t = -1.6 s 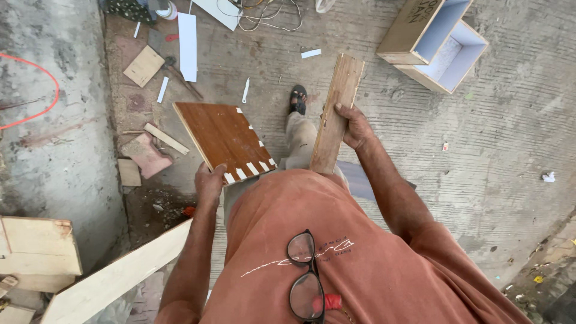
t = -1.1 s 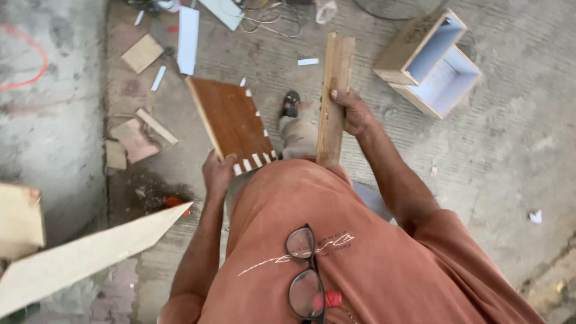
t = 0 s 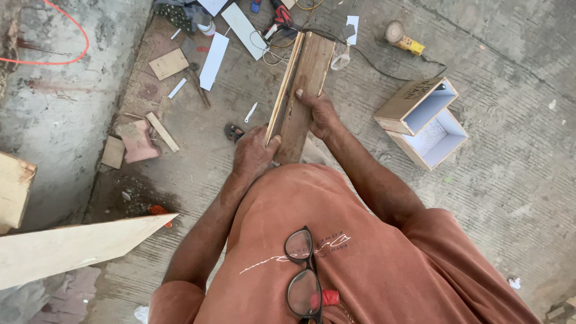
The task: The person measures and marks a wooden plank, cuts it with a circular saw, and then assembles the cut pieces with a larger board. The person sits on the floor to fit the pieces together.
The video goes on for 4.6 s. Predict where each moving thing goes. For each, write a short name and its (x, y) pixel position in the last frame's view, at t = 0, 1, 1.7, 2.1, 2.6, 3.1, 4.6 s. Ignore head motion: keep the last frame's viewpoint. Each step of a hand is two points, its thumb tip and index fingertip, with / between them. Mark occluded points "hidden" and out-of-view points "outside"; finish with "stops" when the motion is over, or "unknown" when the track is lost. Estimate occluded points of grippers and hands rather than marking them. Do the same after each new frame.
square brown laminated board with tape: (284, 90) (285, 112) (290, 96) (292, 110) (293, 112) (296, 112) (305, 112)
narrow plywood plank: (304, 97) (301, 113) (307, 101) (310, 109) (310, 112) (313, 113) (328, 115)
left hand: (278, 138)/(269, 130) (284, 136)/(282, 133) (293, 140)/(288, 137) (299, 141)/(292, 136) (301, 141)/(294, 137) (305, 146)/(295, 142) (319, 152)/(309, 150)
right hand: (299, 92)/(298, 86) (302, 89)/(300, 90) (303, 90)/(299, 93) (309, 91)/(306, 95) (309, 92)/(305, 96) (310, 93)/(310, 95) (305, 113)/(345, 79)

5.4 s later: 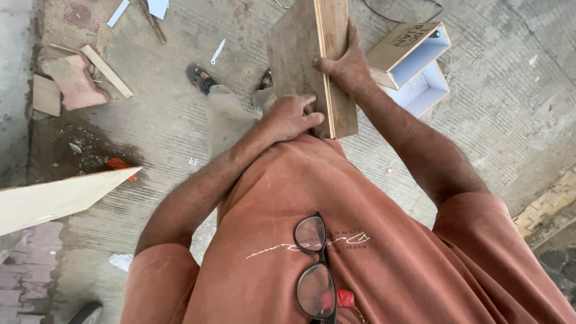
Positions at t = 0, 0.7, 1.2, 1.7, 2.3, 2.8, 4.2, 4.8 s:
square brown laminated board with tape: (297, 56) (310, 50) (303, 43) (289, 41) (292, 46) (313, 48) (281, 28) (292, 59)
narrow plywood plank: (338, 61) (364, 56) hidden hidden hidden hidden (343, 82) (328, 76)
left hand: (319, 117)/(311, 100) (258, 109)/(252, 100) (219, 63)/(229, 61) (218, 63)/(223, 51) (218, 59)/(225, 47) (239, 39)/(247, 29) outside (326, 45)/outside
right hand: (316, 66)/(354, 18) (353, 33)/(371, 6) (371, 50)/(349, 18) (367, 51)/(336, 18) (371, 57)/(344, 17) (386, 72)/(379, 29) (309, 101)/(381, 52) (293, 107)/(366, 48)

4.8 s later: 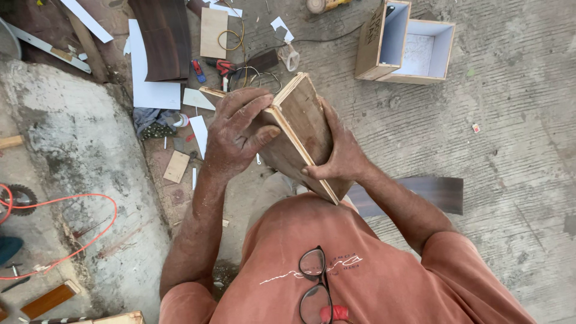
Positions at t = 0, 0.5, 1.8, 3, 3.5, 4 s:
square brown laminated board with tape: (277, 148) (277, 160) (285, 151) (357, 67) (374, 34) (373, 38)
narrow plywood plank: (312, 133) (309, 141) (310, 138) (400, 136) (397, 161) (407, 161)
left hand: (281, 133)/(269, 98) (274, 144)/(263, 116) (256, 121)/(247, 97) (349, 85)/(348, 79) (372, 40)/(365, 43) (374, 45)/(366, 43)
right hand: (307, 169)/(322, 97) (308, 176)/(314, 105) (309, 173)/(314, 110) (394, 154)/(407, 124) (390, 155)/(398, 144) (400, 156)/(404, 148)

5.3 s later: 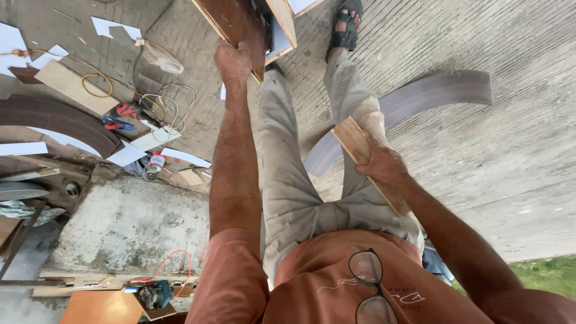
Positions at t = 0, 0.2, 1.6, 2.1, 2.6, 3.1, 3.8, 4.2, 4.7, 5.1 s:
square brown laminated board with tape: (239, 22) (245, 22) (259, 21) (262, 26) (261, 25) (259, 26) (216, 160) (219, 278) (219, 320) outside
narrow plywood plank: (371, 167) (375, 168) (379, 168) (381, 168) (381, 168) (378, 152) (370, 113) (349, 208) (295, 299) outside
left hand: (244, 28)/(233, 29) (245, 18)/(234, 25) (251, 20)/(245, 18) (252, 18)/(246, 14) (253, 20)/(246, 14) (253, 16)/(245, 18) (250, 217)/(235, 198) (290, 313)/(257, 272) (313, 323)/(276, 295) outside/(279, 312)
right hand: (356, 170)/(370, 129) (360, 172)/(374, 133) (363, 173)/(381, 134) (366, 174)/(383, 133) (365, 172)/(382, 132) (365, 165)/(381, 124) (362, 110)/(343, 67) (347, 217)/(306, 178) outside/(239, 271) outside

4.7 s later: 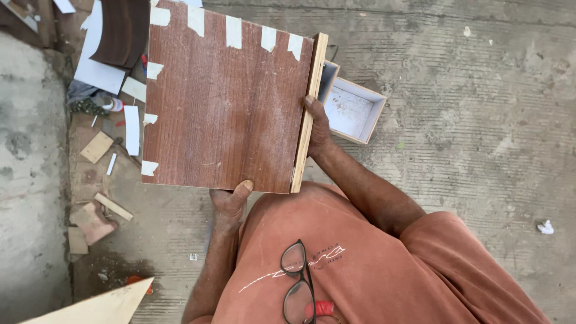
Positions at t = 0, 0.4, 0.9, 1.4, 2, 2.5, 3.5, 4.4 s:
square brown laminated board with tape: (225, 101) (198, 113) (198, 116) (199, 120) (214, 122) (215, 116) (188, 108) (186, 125)
narrow plywood plank: (309, 112) (287, 110) (283, 100) (284, 96) (299, 90) (299, 83) (289, 75) (311, 39)
left hand: (248, 184)/(232, 157) (240, 193)/(218, 168) (243, 178)/(219, 157) (242, 167)/(217, 143) (258, 156)/(248, 144) (260, 154)/(248, 143) (231, 168)/(208, 149) (207, 186)/(200, 178)
right hand: (309, 100)/(285, 90) (282, 102)/(260, 82) (274, 83)/(255, 75) (282, 63)/(256, 65) (297, 60)/(267, 60) (294, 58)/(265, 55) (289, 64)/(271, 63) (303, 45)/(294, 3)

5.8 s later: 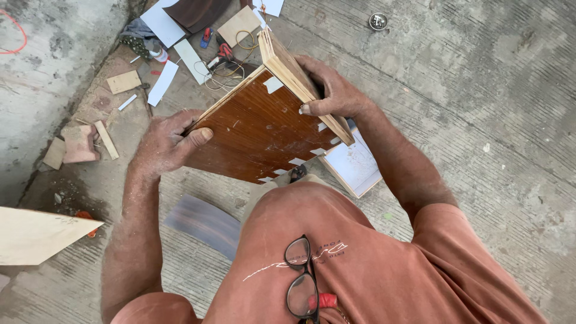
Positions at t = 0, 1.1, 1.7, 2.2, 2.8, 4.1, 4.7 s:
square brown laminated board with tape: (256, 133) (257, 156) (266, 157) (266, 156) (274, 165) (269, 163) (272, 169)
narrow plywood plank: (304, 86) (304, 114) (307, 114) (312, 113) (321, 124) (309, 123) (309, 127)
left hand: (212, 135)/(206, 117) (220, 170)/(213, 149) (223, 169)/(216, 149) (230, 173)/(225, 155) (239, 184)/(233, 165) (232, 172)/(227, 155) (231, 180)/(227, 161)
right hand: (304, 106)/(294, 61) (316, 142)/(297, 92) (318, 139)/(300, 93) (321, 142)/(306, 93) (331, 153)/(314, 105) (314, 151)/(301, 105) (323, 164)/(302, 107)

